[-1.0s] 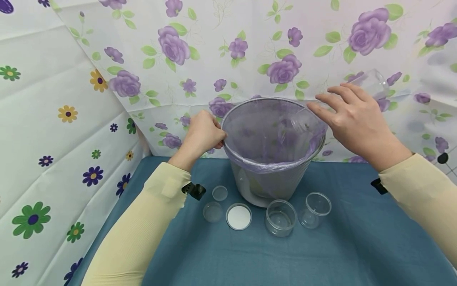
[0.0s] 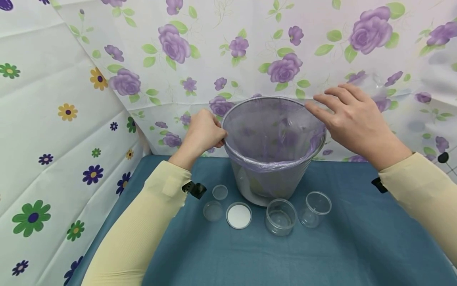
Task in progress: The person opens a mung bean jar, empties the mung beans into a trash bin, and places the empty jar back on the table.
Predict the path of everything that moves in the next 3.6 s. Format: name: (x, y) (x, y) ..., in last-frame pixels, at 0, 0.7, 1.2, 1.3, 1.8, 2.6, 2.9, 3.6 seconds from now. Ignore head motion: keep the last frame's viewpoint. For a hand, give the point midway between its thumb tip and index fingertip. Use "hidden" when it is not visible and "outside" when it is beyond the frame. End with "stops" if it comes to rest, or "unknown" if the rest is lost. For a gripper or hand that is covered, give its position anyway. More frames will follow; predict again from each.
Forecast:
tall clear plastic jar: (336, 102) (339, 103) (341, 107) (342, 109) (343, 119) (367, 170) (358, 189) (345, 186)
right hand: (312, 109) (313, 109) (315, 109) (316, 111) (332, 118) (355, 166) (347, 183) (333, 183)

